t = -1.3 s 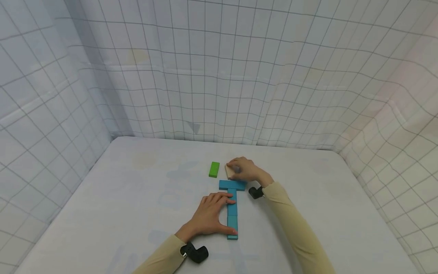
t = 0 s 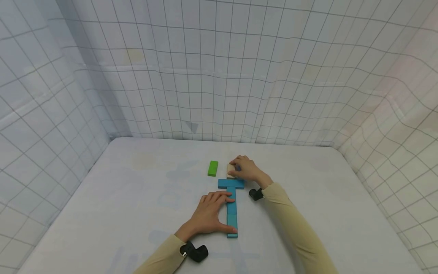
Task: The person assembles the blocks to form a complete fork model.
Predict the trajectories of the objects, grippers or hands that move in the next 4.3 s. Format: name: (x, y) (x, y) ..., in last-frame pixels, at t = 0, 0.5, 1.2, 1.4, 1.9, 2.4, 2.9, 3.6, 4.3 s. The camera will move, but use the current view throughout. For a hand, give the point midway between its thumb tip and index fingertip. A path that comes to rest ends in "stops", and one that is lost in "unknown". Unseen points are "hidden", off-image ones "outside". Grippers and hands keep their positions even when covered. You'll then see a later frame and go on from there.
right hand: (223, 168) (223, 170) (223, 170) (223, 170) (222, 172) (222, 179) (222, 182) (231, 171) (235, 170)

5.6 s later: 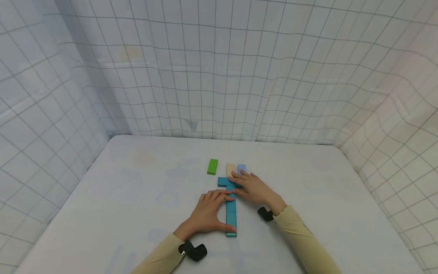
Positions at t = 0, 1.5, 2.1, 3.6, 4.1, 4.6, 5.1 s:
green block: (212, 167) (212, 167) (212, 167) (212, 169) (219, 170) stops
left hand: (228, 213) (229, 213) (211, 175) (210, 162) (211, 164) (213, 165) (214, 166)

